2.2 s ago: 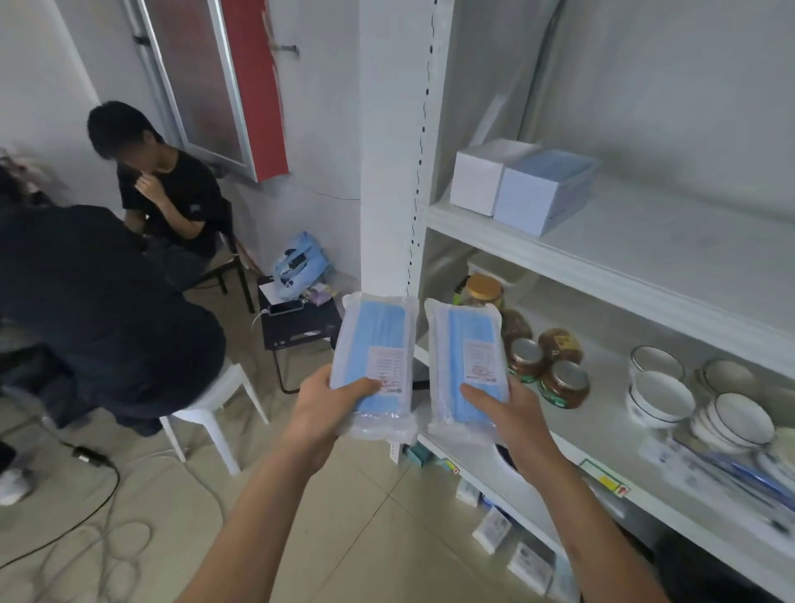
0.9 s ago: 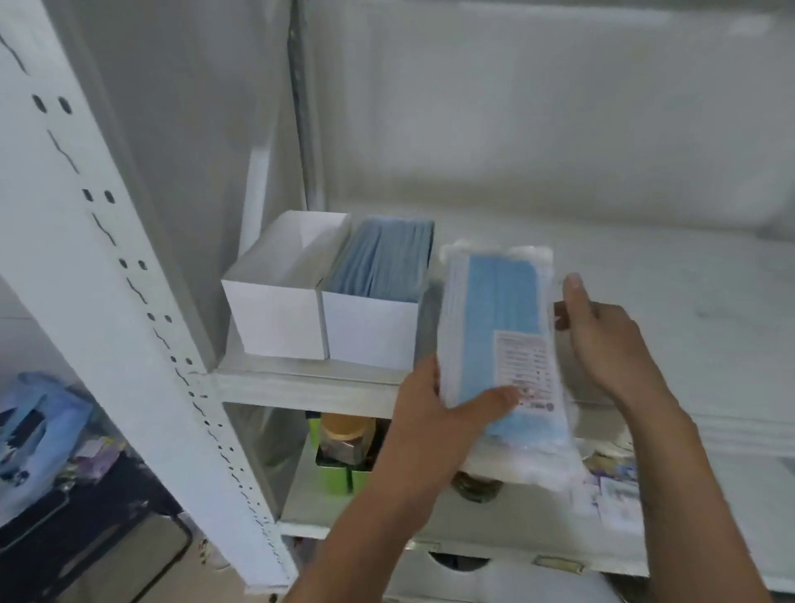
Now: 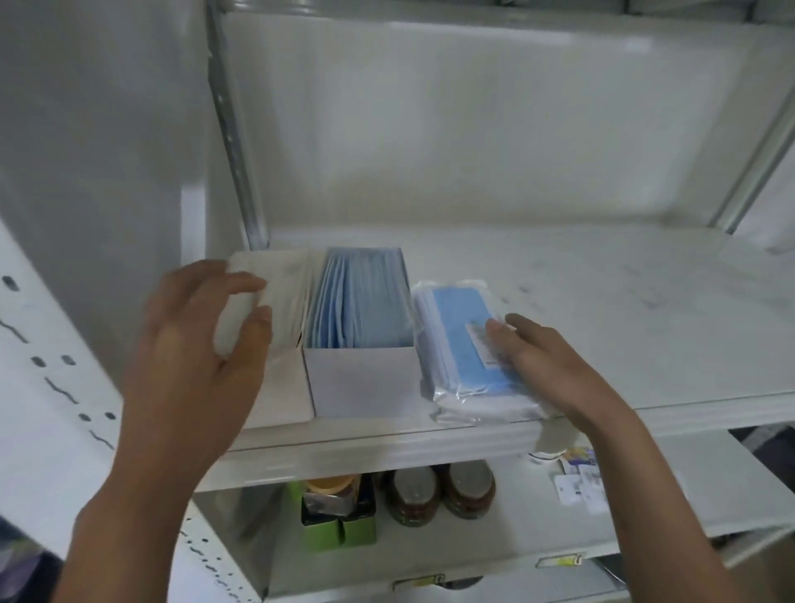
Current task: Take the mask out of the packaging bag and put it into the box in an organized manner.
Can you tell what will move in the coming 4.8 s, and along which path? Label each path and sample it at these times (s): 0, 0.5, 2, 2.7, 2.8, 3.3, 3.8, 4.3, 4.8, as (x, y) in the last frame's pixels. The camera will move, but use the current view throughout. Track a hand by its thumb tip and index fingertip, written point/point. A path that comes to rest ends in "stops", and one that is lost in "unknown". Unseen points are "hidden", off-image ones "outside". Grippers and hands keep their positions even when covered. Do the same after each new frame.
clear bag of blue masks: (472, 342) (449, 335) (427, 325) stops
clear bag of blue masks: (478, 407) (459, 400) hidden hidden hidden hidden hidden hidden hidden
white box of white masks: (276, 336) (276, 336) (267, 347) (260, 347) stops
left hand: (257, 314)/(260, 287) (281, 338)/(271, 299) (283, 307)/(266, 281) (236, 314)/(244, 307) (247, 315)/(248, 305) (248, 307)/(255, 307) (239, 312)/(218, 324) (232, 291)/(229, 282) (217, 317)/(217, 310)
right hand: (491, 321)/(492, 327) (458, 337)/(475, 305) (342, 346)/(336, 312) (244, 299)/(273, 282) (261, 307)/(266, 290) (273, 289)/(280, 267) (285, 302)/(296, 323) (278, 306)/(272, 317) (286, 308)/(282, 315)

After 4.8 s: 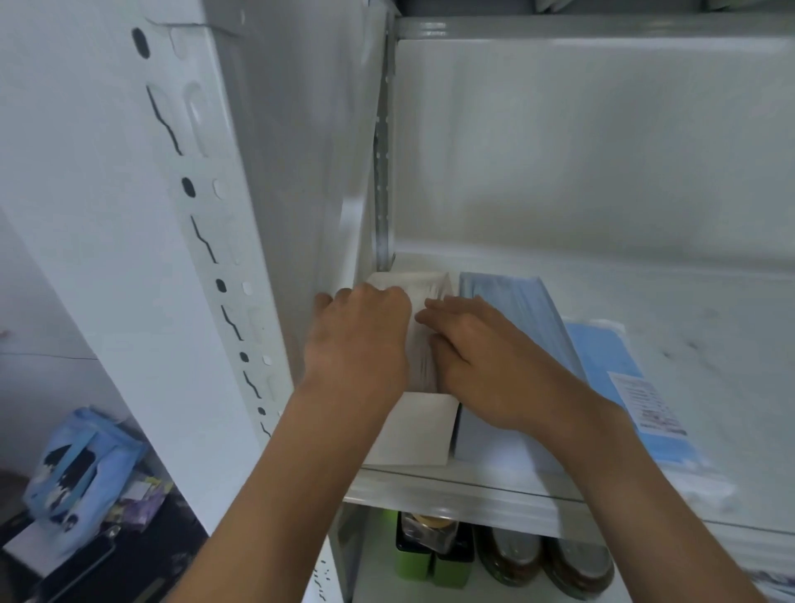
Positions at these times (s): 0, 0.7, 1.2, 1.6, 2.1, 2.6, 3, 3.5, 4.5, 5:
left hand: (374, 333)/(384, 329) (356, 322)/(377, 306) (375, 296)/(382, 285) (375, 289)/(391, 264) (378, 323)/(402, 299) (445, 334)/(417, 313) (403, 326)/(402, 300) (402, 329)/(395, 329) (430, 335)/(429, 355) (430, 363)/(423, 357)
right hand: (441, 334)/(429, 339) (431, 334)/(447, 355) (398, 328)/(394, 309) (400, 310)/(393, 289) (402, 316)/(398, 275) (477, 332)/(445, 326) (464, 329)/(445, 324) (444, 344)/(411, 328) (560, 331)/(529, 310) (570, 342)/(523, 328)

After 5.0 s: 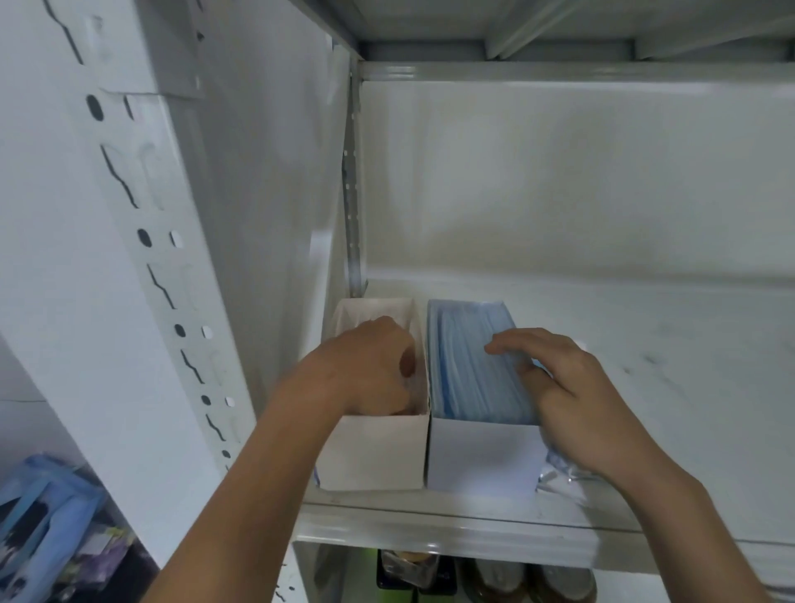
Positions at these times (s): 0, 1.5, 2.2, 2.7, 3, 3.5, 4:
white box of white masks: (375, 395) (367, 395) (367, 395) (370, 392) (369, 384) (368, 377) (368, 377)
left hand: (399, 393)/(393, 387) (410, 381)/(404, 345) (404, 357)/(386, 383) (403, 337)/(394, 320) (388, 382)/(387, 353) (437, 379)/(445, 368) (485, 383)/(475, 396)
right hand: (531, 366)/(487, 354) (527, 367)/(484, 358) (530, 366)/(485, 357) (510, 355)/(483, 363) (444, 410)/(437, 341) (504, 362)/(484, 354) (524, 370)/(505, 374)

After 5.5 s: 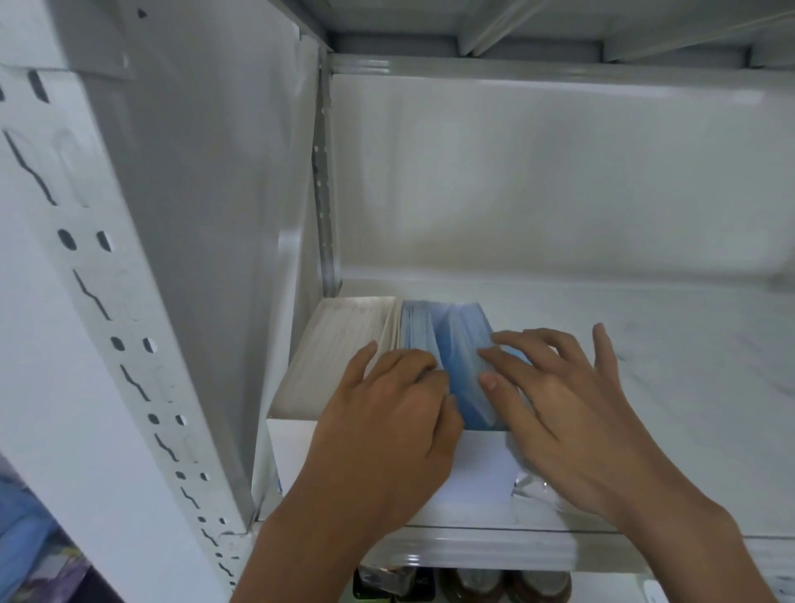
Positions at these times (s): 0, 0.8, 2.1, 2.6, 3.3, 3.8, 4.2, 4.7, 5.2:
clear bag of blue masks: (547, 379) (547, 379) (547, 379) (547, 379) (547, 379) (561, 410) (557, 409) stops
left hand: (441, 398)/(442, 397) (458, 400)/(450, 398) (430, 398)/(451, 386) (387, 377)/(382, 399) (384, 377)/(363, 361) (435, 447)/(424, 405) (436, 451)/(427, 400) (422, 449)/(420, 389) (421, 444)/(421, 388)
right hand: (495, 370)/(473, 355) (490, 390)/(475, 397) (457, 400)/(437, 388) (454, 408)/(432, 365) (527, 398)/(512, 342) (557, 418)/(570, 406) (554, 412)/(569, 373) (557, 414)/(566, 379) (555, 407)/(569, 376)

